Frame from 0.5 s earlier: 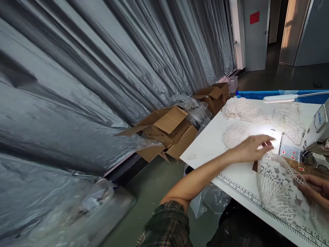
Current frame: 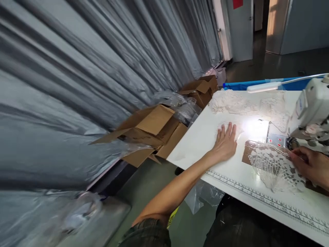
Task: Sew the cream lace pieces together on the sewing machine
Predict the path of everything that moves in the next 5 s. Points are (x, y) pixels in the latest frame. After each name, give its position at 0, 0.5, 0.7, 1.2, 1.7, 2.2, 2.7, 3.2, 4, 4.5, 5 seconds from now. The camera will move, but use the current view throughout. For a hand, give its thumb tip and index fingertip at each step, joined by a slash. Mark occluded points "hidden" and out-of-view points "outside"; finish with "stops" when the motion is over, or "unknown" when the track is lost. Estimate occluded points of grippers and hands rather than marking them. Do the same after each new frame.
cream lace piece: (272, 167) (275, 159) (274, 154) (271, 154) stops
left hand: (237, 141)/(236, 126) (286, 172)/(296, 157) (285, 170)/(287, 152) (284, 163)/(284, 152) (282, 159)/(280, 162) (284, 159)/(283, 161) (285, 160)/(283, 162) (286, 162)/(284, 163) (284, 159)/(283, 161) (283, 158)/(283, 154) (283, 159)/(283, 153)

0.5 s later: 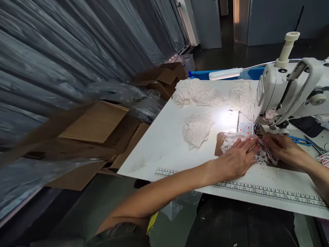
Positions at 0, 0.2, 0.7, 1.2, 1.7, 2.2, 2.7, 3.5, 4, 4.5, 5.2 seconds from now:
cream lace piece: (244, 148) (244, 143) (241, 144) (239, 143) (240, 142) (240, 141) (241, 142) (239, 142) (240, 142) (240, 142) (239, 139)
left hand: (254, 158)/(262, 142) (253, 156)/(255, 139) (251, 150)/(252, 140) (250, 146)/(249, 149) (251, 147)/(251, 148) (252, 147)/(251, 149) (253, 149)/(252, 149) (252, 147)/(251, 148) (251, 145)/(251, 142) (251, 147)/(251, 141) (250, 144)/(252, 137)

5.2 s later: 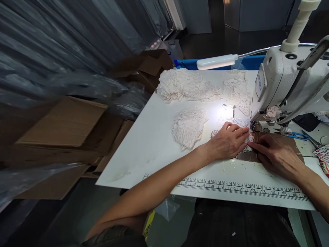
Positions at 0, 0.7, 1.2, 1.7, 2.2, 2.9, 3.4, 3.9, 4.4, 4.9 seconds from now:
cream lace piece: (235, 137) (235, 132) (234, 132) (234, 132) (234, 130) (236, 122) (238, 121) stops
blue thread snips: (297, 136) (297, 136) (297, 136) (297, 136) (297, 136) (297, 136) (297, 136) (297, 136) (297, 136) (286, 136)
left hand: (248, 143)/(249, 134) (249, 140)/(251, 133) (248, 140)/(251, 134) (247, 140)/(251, 134) (248, 139)/(251, 133) (249, 132)/(248, 124) (249, 136)/(250, 136) (252, 133)/(250, 135) (249, 137)/(249, 137) (247, 141)/(247, 140)
right hand: (260, 149)/(249, 144) (259, 146)/(248, 141) (260, 146)/(248, 141) (260, 146)/(248, 141) (260, 146)/(248, 140) (263, 141)/(254, 132) (265, 135)/(260, 136) (263, 137)/(254, 132) (260, 140)/(251, 132) (276, 132)/(268, 131)

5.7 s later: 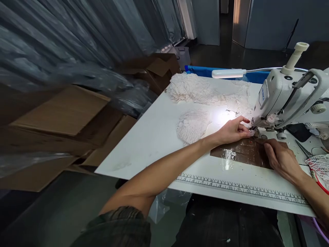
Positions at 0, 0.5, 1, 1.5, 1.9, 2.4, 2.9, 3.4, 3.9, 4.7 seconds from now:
cream lace piece: (238, 115) (237, 114) (237, 114) (240, 120) (242, 119) (241, 122) (241, 123) (240, 122) (240, 118) (239, 115)
blue thread snips: (264, 142) (252, 135) (249, 133) (264, 141) (276, 140) (292, 139) stops
left hand: (252, 137)/(251, 125) (249, 134)/(248, 123) (248, 135)/(248, 120) (250, 152)/(255, 145) (248, 133)/(248, 132) (250, 139)/(246, 140) (248, 144)/(246, 142) (247, 145)/(246, 143) (248, 147)/(244, 142) (247, 147)/(247, 133)
right hand: (263, 144)/(263, 146) (252, 134)/(254, 136) (250, 133)/(252, 135) (269, 143)/(266, 146) (273, 136)/(270, 138) (261, 142)/(254, 136) (260, 143)/(252, 137) (260, 145)/(250, 139) (257, 146)/(249, 139) (265, 137)/(259, 138)

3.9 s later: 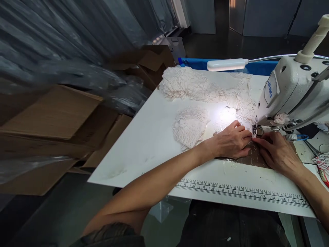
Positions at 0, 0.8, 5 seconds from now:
cream lace piece: (242, 117) (241, 112) (249, 126)
left hand: (251, 148)/(247, 141) (250, 147)/(250, 131) (280, 205)/(277, 197)
right hand: (261, 146)/(252, 138) (270, 136)/(263, 137) (293, 197)/(266, 166)

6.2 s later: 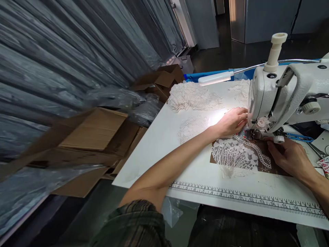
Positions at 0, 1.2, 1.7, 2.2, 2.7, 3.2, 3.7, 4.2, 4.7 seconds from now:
left hand: (246, 121)/(248, 123) (248, 146)/(248, 148) (245, 145)/(245, 145) (246, 137)/(240, 137) (245, 160)/(243, 158) (246, 151)/(245, 153) (246, 154)/(247, 155) (246, 155)/(245, 157) (249, 156)/(244, 150)
right hand: (270, 143)/(266, 146) (252, 156)/(249, 145) (247, 156)/(252, 160) (246, 152)/(249, 148) (258, 143)/(264, 149) (260, 162)/(249, 158) (260, 162)/(250, 158) (265, 154)/(253, 150) (260, 160)/(249, 154)

